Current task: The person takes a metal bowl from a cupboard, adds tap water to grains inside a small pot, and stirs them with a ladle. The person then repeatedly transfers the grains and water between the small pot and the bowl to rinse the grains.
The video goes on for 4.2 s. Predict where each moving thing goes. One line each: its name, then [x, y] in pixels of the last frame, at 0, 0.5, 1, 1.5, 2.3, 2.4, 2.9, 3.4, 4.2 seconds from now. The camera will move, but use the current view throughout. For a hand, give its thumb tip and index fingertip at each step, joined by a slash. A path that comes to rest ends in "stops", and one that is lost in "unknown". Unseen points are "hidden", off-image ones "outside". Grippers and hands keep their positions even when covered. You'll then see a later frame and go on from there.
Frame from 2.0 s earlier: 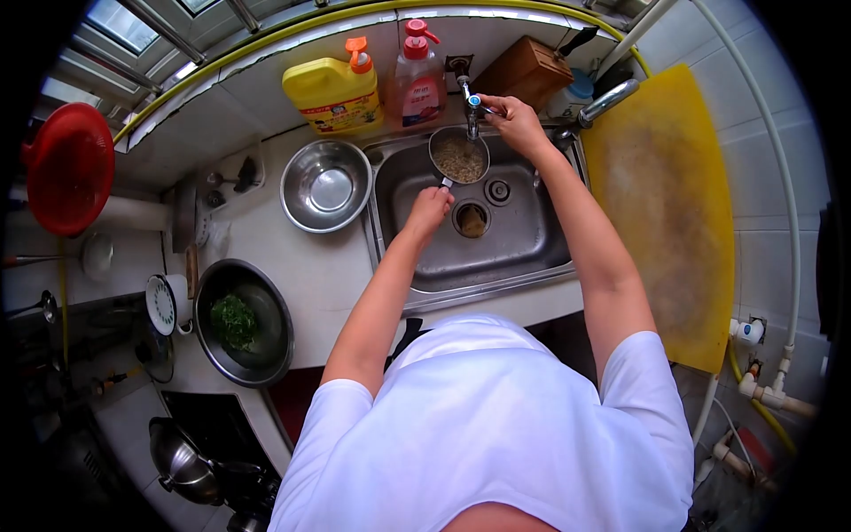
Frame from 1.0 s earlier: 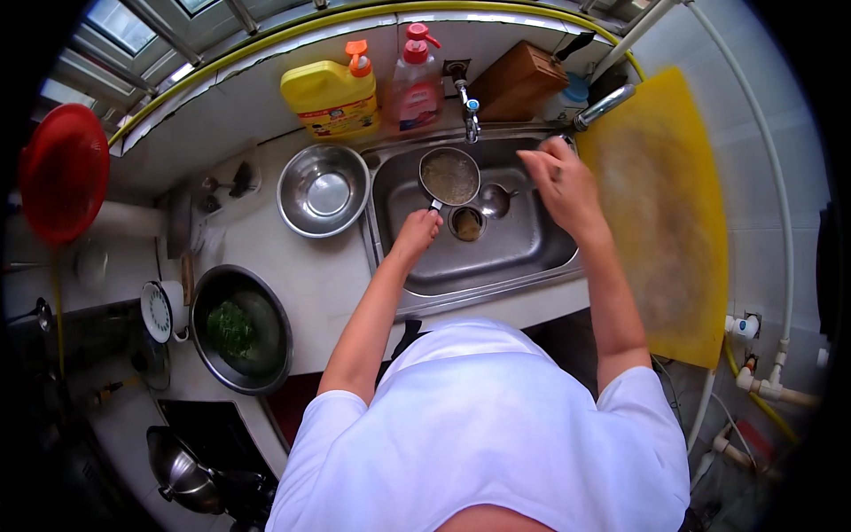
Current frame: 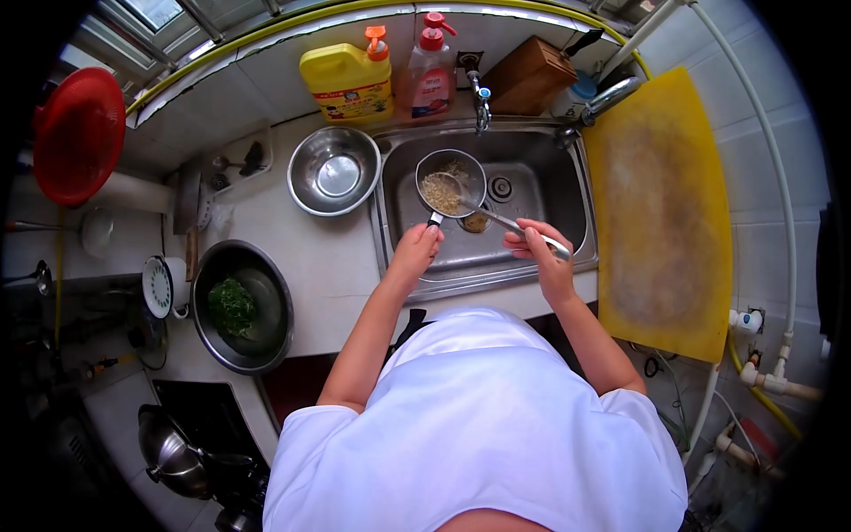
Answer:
long steel ladle: [497, 218] [489, 195] [500, 214] [499, 207] [497, 192] [496, 193] [507, 210] [500, 216] [493, 192]
right hand: [531, 230]/[518, 223] [519, 243]/[510, 231] [536, 240]/[525, 228] [525, 248]/[518, 236] [531, 249]/[521, 238] [529, 243]/[518, 232] [541, 243]/[531, 227] [523, 253]/[515, 237] [527, 241]/[516, 230]

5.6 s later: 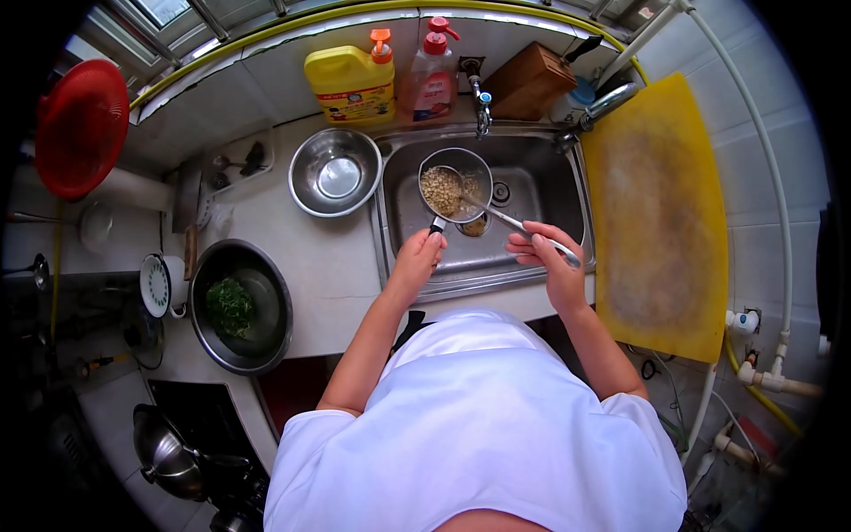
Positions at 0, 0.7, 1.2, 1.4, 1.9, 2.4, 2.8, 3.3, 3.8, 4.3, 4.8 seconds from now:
small steel pot with black handle: [455, 185] [447, 181] [435, 180] [431, 180] [428, 173] [421, 168] [416, 164] [413, 157] [455, 155] [460, 148] [465, 150]
long steel ladle: [500, 215] [487, 211] [528, 175] [539, 179] [540, 194] [534, 200] [530, 195] [507, 182] [530, 181] [539, 176] [538, 176]
left hand: [439, 234]/[444, 247] [431, 230]/[437, 243] [421, 231]/[425, 243] [415, 231]/[418, 243] [412, 224]/[411, 236] [408, 221]/[404, 232] [404, 215]/[396, 225] [404, 208]/[394, 218] [441, 188]/[445, 202] [449, 181]/[455, 192] [454, 183]/[458, 195]
right hand: [537, 237]/[524, 227] [522, 256]/[511, 242] [559, 238]/[555, 227] [566, 235]/[563, 222] [566, 234]/[564, 220] [553, 224]/[550, 212] [528, 168]/[521, 168] [480, 106]/[491, 97] [491, 109]/[487, 93] [495, 109]/[491, 95] [489, 119]/[497, 126]

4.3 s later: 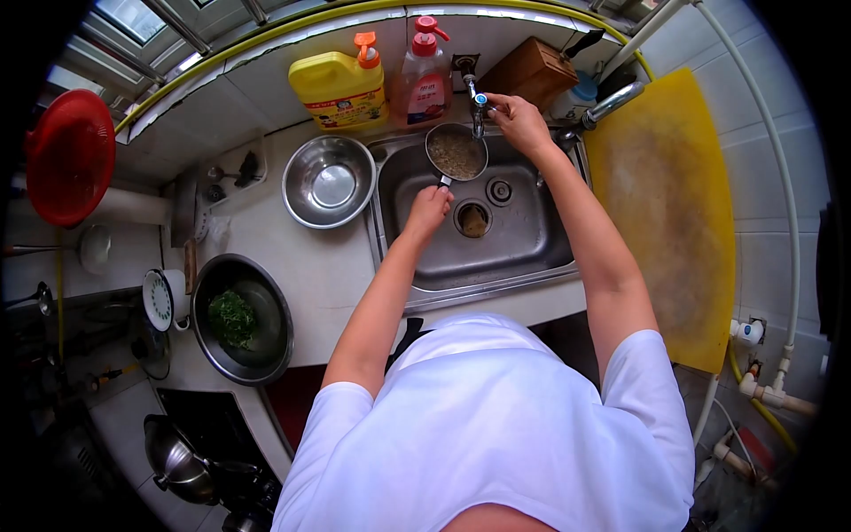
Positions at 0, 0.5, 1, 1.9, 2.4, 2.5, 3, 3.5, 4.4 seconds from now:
small steel pot with black handle: [456, 153] [461, 155] [445, 169] [442, 185] [426, 192] [421, 196] [382, 220] [310, 241] [315, 249]
long steel ladle: [539, 181] [538, 184] [537, 187] [490, 217] [469, 206] [477, 225] [434, 244] [443, 260] [305, 286]
left hand: [446, 187]/[452, 198] [450, 190]/[455, 202] [432, 209]/[437, 220] [429, 233]/[436, 245] [413, 248]/[421, 260] [409, 251]/[418, 263] [371, 275]/[381, 288] [306, 297]/[319, 307] [310, 307]/[323, 317]
right hand: [491, 112]/[487, 95] [484, 123]/[494, 129] [572, 168]/[567, 176] [528, 229]/[514, 223] [506, 260]/[491, 251] [501, 266]/[492, 254] [469, 311]/[458, 296] [488, 321]/[474, 307] [345, 318]/[336, 319]

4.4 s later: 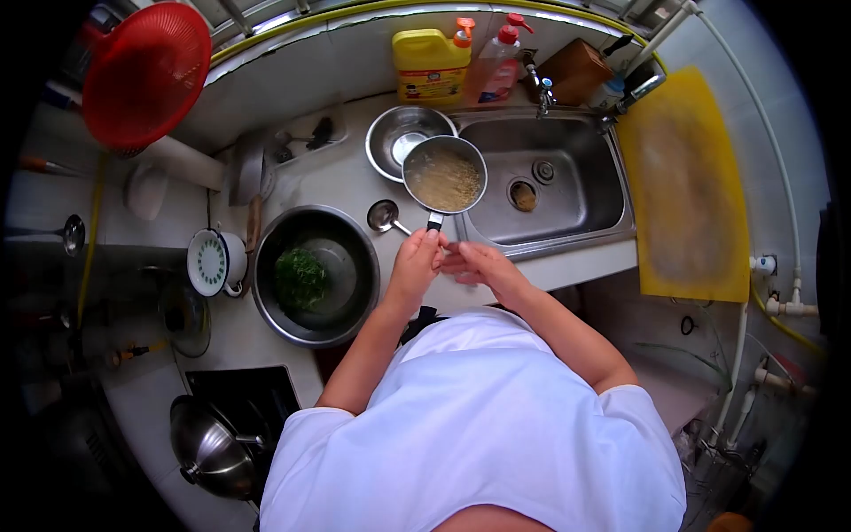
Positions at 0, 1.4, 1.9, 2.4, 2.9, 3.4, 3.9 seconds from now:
small steel pot with black handle: [444, 174] [575, 178] [582, 161] [574, 173] [563, 166] [568, 159] [592, 131]
long steel ladle: [403, 229] [422, 241] stops
shiny metal bowl: [406, 140] [411, 147] [493, 185] [519, 181] stops
left hand: [434, 229]/[444, 241] [417, 175]/[415, 174] [485, 220]/[475, 206] [513, 213]/[506, 198] stops
right hand: [466, 241]/[447, 250] [583, 209]/[579, 217] [602, 195]/[591, 202] [589, 206]/[582, 215] [580, 206]/[579, 218] [584, 201]/[582, 201] [608, 182]/[610, 177]

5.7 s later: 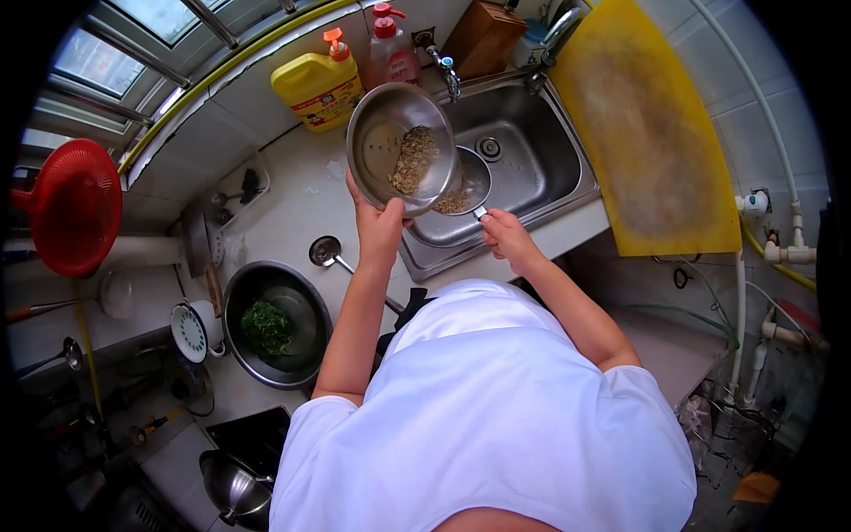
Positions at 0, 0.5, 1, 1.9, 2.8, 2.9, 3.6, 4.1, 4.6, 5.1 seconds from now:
small steel pot with black handle: [464, 181] [472, 178] [484, 159] [476, 153] [468, 127] [465, 141] [492, 161] [462, 176] [459, 181] [474, 171]
shiny metal bowl: [400, 149] [393, 152] [406, 182] [425, 179] [428, 176] [424, 177] [400, 173] [394, 161] [393, 155] [363, 161]
left hand: [399, 200]/[364, 163] [394, 201]/[394, 186] [410, 221]/[409, 205] [430, 219]/[429, 204] [429, 219]/[429, 202] [427, 217]/[429, 204] [400, 219]/[395, 198] [394, 213]/[360, 176] [392, 208]/[348, 167] [371, 210]/[368, 191]
right hand: [483, 217]/[478, 222] [495, 214]/[495, 222] [516, 202]/[512, 206] [510, 200]/[508, 185] [509, 184]/[514, 157] [502, 190]/[506, 168] [512, 200]/[508, 201] [476, 212]/[470, 214] [478, 217]/[472, 217] [507, 213]/[502, 216]

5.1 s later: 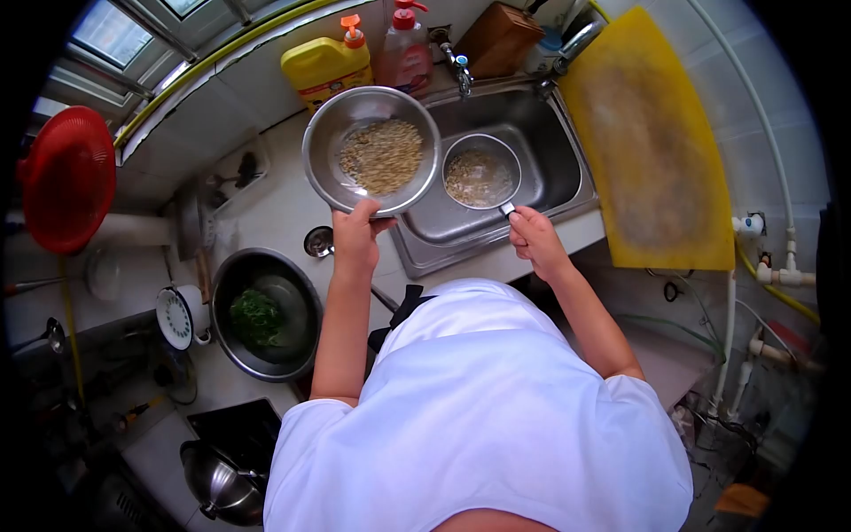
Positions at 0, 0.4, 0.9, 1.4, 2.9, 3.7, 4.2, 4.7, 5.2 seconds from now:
small steel pot with black handle: [481, 172] [487, 158] [482, 161] [484, 153] [490, 170] [474, 180] [472, 183] [488, 165] [475, 166]
shiny metal bowl: [371, 152] [407, 177] [425, 180] [424, 181] [405, 168] [404, 156] [405, 155] [369, 164] [419, 183]
left hand: [375, 203]/[373, 183] [407, 218]/[407, 202] [426, 222]/[426, 204] [423, 222]/[422, 204] [401, 217]/[398, 195] [399, 210]/[367, 167] [400, 207]/[370, 171] [375, 210]/[371, 190] [418, 225]/[419, 206]
right hand: [511, 216]/[505, 218] [519, 205]/[510, 198] [515, 213]/[512, 197] [517, 207]/[519, 190] [506, 210]/[505, 214] [486, 220]/[480, 224] [486, 222]/[481, 226] [519, 217]/[512, 214] [509, 216]/[504, 200]

